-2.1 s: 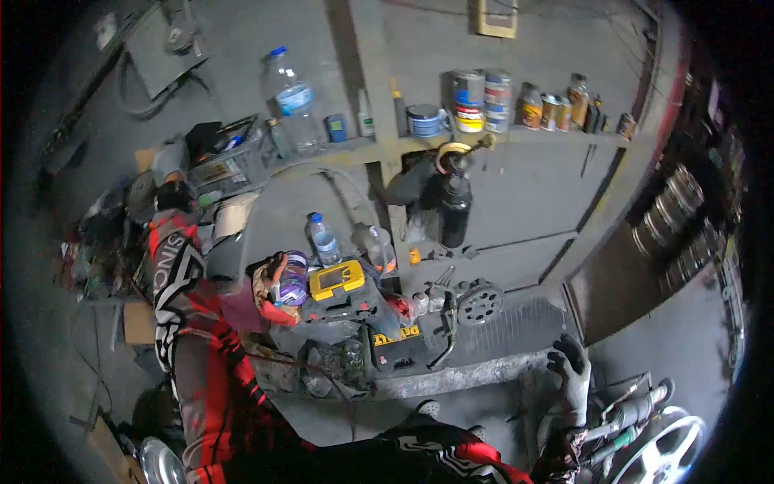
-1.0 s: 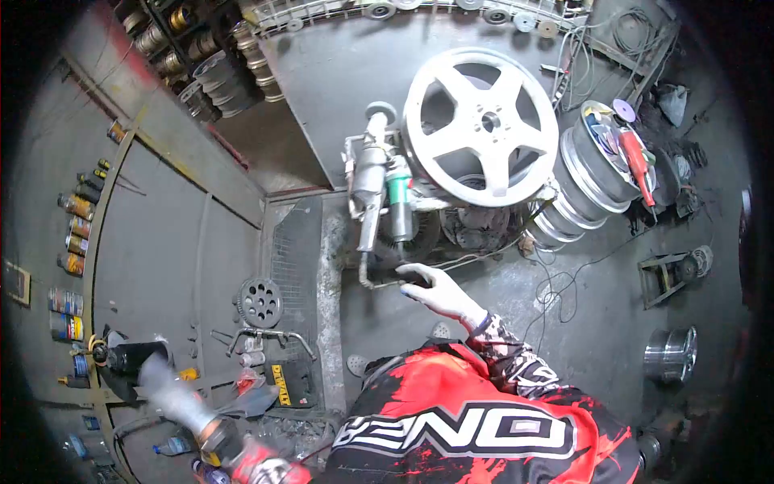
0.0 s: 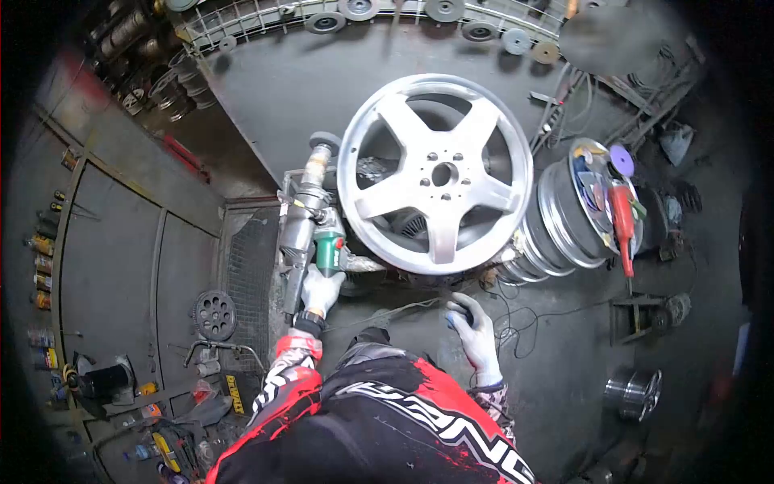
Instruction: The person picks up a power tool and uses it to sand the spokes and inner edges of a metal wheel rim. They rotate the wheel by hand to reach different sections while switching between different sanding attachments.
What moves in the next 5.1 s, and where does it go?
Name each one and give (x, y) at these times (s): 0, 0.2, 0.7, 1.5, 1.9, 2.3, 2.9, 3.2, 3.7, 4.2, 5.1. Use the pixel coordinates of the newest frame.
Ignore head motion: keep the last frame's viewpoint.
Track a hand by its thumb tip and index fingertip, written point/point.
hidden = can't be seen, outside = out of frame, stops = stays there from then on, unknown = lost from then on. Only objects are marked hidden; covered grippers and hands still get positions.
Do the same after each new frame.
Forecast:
green angle grinder with sanding cone: (329, 240) (325, 248) (458, 251) (570, 267) (540, 206) (532, 165) (507, 161) (504, 160) (496, 166) (467, 131) (468, 144)
left hand: (341, 273)/(316, 264) (345, 286)/(325, 280) (457, 312)/(440, 278) (548, 316)/(532, 292) (501, 236)/(503, 207) (512, 179)/(516, 162) (500, 181)/(514, 174) (500, 174)/(511, 174) (492, 187)/(508, 185) (462, 147)/(494, 152) (461, 175)/(487, 178)
right hand: (455, 312)/(459, 294) (406, 289)/(407, 261) (449, 280)/(447, 237) (572, 287)/(551, 252) (516, 229)/(550, 192) (512, 184)/(554, 173) (483, 195)/(529, 175) (481, 193)/(528, 175) (471, 206)/(519, 177) (491, 156)/(481, 163) (470, 165)/(483, 176)

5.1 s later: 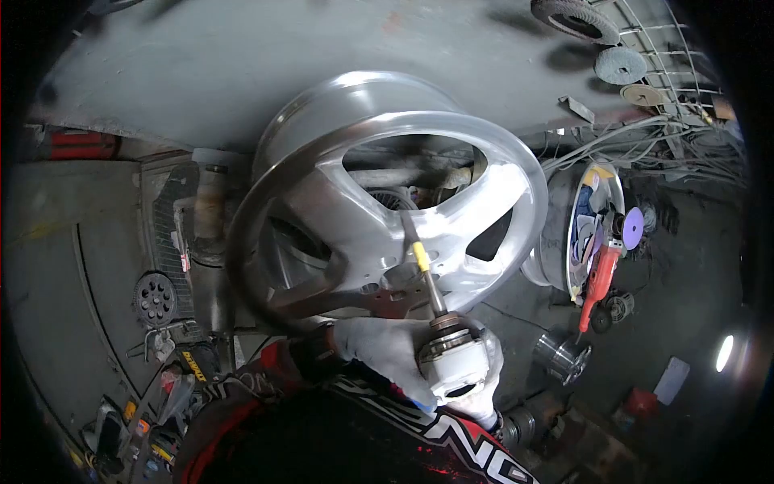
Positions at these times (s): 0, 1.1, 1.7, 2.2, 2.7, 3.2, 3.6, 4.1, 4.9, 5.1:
green angle grinder with sanding cone: (456, 361) (446, 364) (448, 363) (470, 353) (464, 355) (453, 363) (471, 355) (469, 355) (453, 363) (462, 362)
left hand: (427, 404)/(464, 369) (419, 406)/(459, 369) (420, 407)/(460, 367) (444, 393)/(473, 364) (439, 399)/(470, 367) (426, 404)/(463, 366) (445, 401)/(481, 367) (442, 398)/(479, 360) (428, 407)/(466, 365) (437, 406)/(476, 361)
right hand: (446, 385)/(462, 312) (479, 366)/(453, 315) (433, 372)/(451, 318) (448, 377)/(483, 321) (435, 399)/(483, 317) (437, 387)/(465, 317) (442, 393)/(487, 321) (443, 396)/(486, 319) (420, 400)/(472, 322) (428, 401)/(477, 323)

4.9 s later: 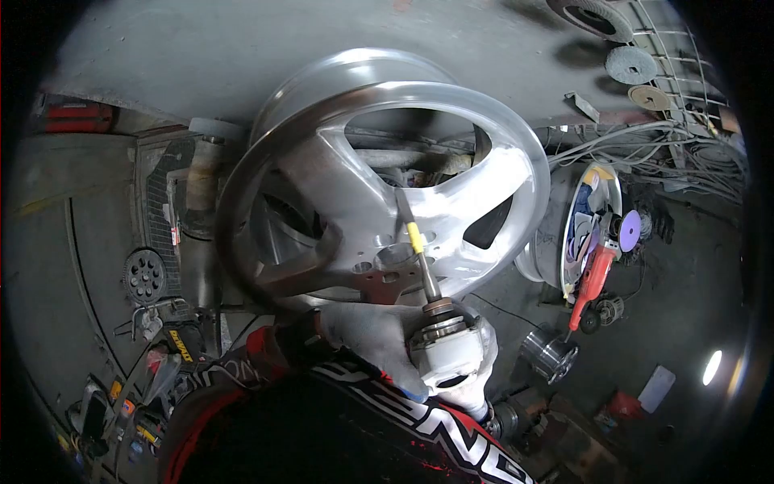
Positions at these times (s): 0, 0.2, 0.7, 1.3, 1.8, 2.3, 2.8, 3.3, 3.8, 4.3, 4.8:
green angle grinder with sanding cone: (446, 350) (456, 349) (437, 357) (434, 356) (434, 354) (440, 357) (443, 355) (438, 355) (424, 360) (421, 360) (429, 361)
left hand: (420, 394)/(460, 353) (430, 394)/(470, 349) (410, 400)/(454, 360) (405, 399)/(454, 354) (403, 396)/(455, 357) (406, 393)/(462, 354) (411, 394)/(465, 355) (408, 390)/(457, 348) (399, 399)/(451, 348) stops
right hand: (410, 388)/(467, 309) (419, 389)/(472, 310) (406, 389)/(452, 312) (458, 343)/(436, 313) (437, 347)/(440, 310) (470, 350)/(445, 314) (431, 362)/(445, 313) (407, 372)/(446, 316) (397, 371)/(434, 319) (396, 369)/(434, 318) (418, 382)/(435, 314)

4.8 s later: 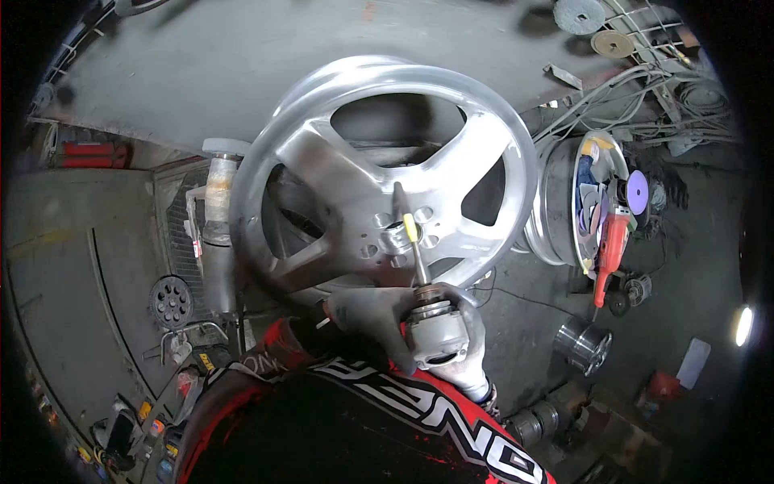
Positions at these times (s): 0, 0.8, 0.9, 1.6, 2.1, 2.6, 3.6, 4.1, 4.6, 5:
green angle grinder with sanding cone: (437, 332) (434, 330) (446, 326) (457, 320) (446, 321) (437, 322) (462, 313) (461, 309) (458, 306) (443, 310)
left hand: (409, 370)/(461, 320) (405, 368)/(460, 308) (416, 363)/(471, 306) (425, 358)/(474, 304) (417, 363)/(464, 312) (410, 364)/(457, 310) (427, 356)/(473, 307) (423, 352)/(464, 308) (421, 352)/(464, 303) (407, 350)/(454, 306)
right hand: (426, 353)/(441, 288) (453, 314)/(437, 287) (458, 324)/(452, 286) (461, 329)/(462, 288) (439, 322)/(449, 283) (412, 345)/(442, 283) (462, 315)/(453, 286) (462, 314)/(452, 284) (473, 300)/(446, 279) (440, 315)/(444, 285)

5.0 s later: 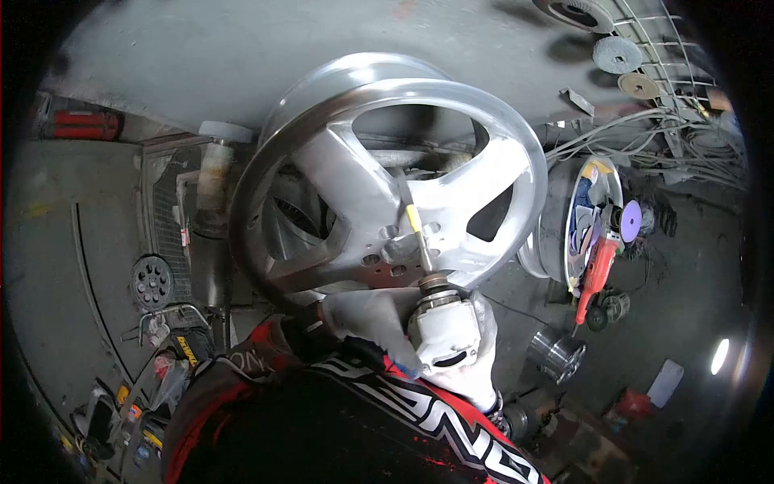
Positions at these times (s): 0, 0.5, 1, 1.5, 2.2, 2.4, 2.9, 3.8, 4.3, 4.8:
green angle grinder with sanding cone: (444, 327) (450, 324) (446, 323) (444, 324) (471, 321) (448, 326) (462, 324) (479, 316) (464, 322) (479, 320)
left hand: (412, 368)/(456, 324) (413, 367)/(455, 324) (420, 367)/(460, 319) (417, 370)/(458, 321) (440, 359)/(471, 319) (421, 372)/(458, 325) (433, 365)/(464, 322) (455, 357)/(491, 309) (436, 364)/(470, 319) (452, 360)/(491, 313)
right hand: (440, 331)/(441, 298) (432, 335)/(437, 296) (459, 321)/(444, 292) (428, 340)/(442, 294) (440, 346)/(480, 291) (422, 361)/(463, 289) (476, 322)/(456, 297) (493, 321)/(477, 286) (469, 342)/(467, 294) (451, 348)/(502, 289)

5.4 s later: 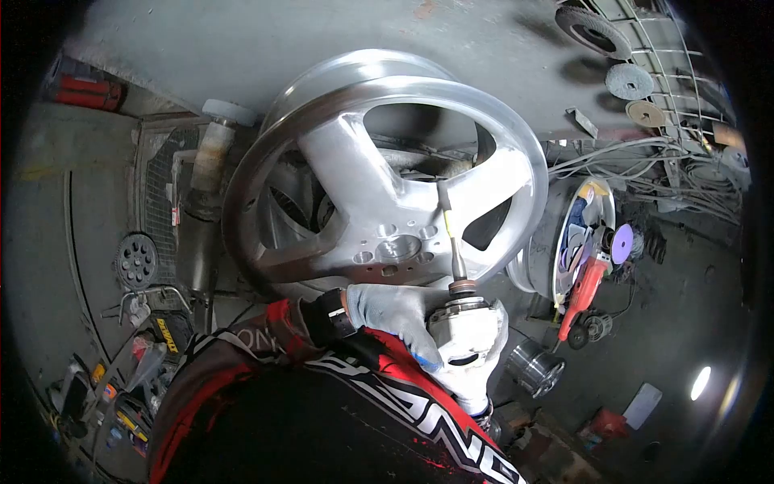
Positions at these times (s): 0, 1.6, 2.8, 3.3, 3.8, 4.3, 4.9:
green angle grinder with sanding cone: (463, 329) (505, 314) (489, 306) (509, 304) (528, 330) (548, 341) (541, 338)
silver five-spoke wheel rim: (388, 202) (388, 202) (388, 202) (388, 202) (388, 202) (375, 189) (378, 185)
left hand: (431, 367)/(472, 328) (493, 357)/(514, 312) (500, 341)/(495, 304) (514, 338)/(526, 316) (468, 330)/(470, 302) (270, 174)/(247, 156) (251, 202)/(234, 195)
right hand: (437, 358)/(480, 301) (498, 334)/(511, 288) (438, 323)/(465, 287) (457, 325)/(505, 289) (480, 357)/(545, 301) (517, 355)/(554, 313) (494, 373)/(553, 305)

